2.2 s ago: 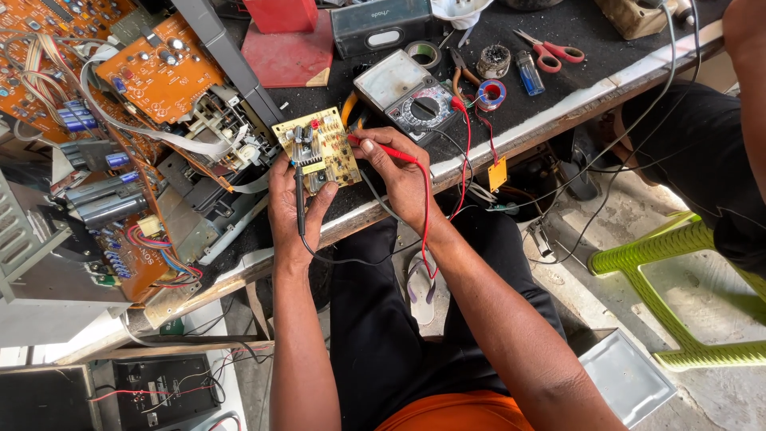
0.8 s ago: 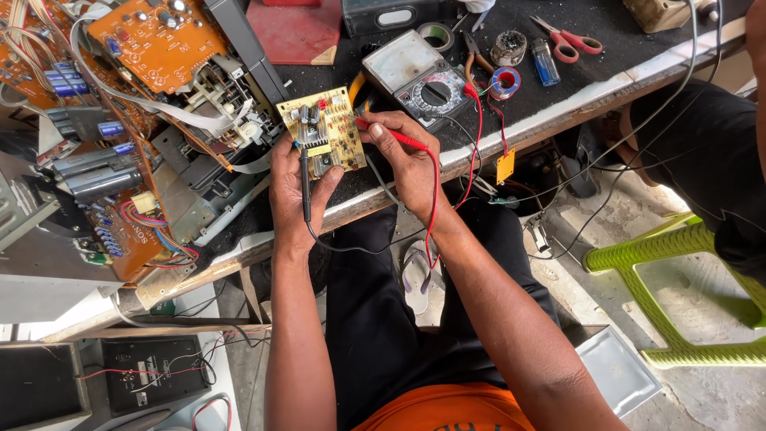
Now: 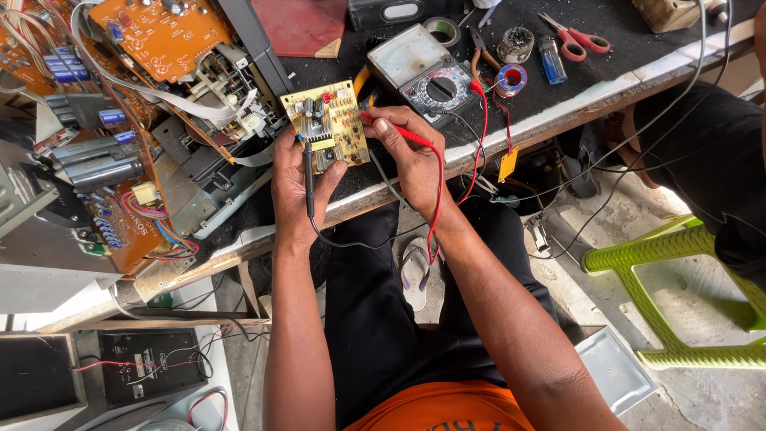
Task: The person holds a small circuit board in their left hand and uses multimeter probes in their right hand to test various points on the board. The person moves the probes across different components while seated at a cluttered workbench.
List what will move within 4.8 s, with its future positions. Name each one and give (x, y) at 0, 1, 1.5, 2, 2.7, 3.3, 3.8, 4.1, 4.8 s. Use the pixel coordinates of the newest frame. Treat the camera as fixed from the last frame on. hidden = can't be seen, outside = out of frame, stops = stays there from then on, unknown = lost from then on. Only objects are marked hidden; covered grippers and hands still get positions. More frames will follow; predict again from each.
black multimeter probe: (309, 178) (310, 180) (311, 180) (312, 181) (320, 178) (326, 178) stops

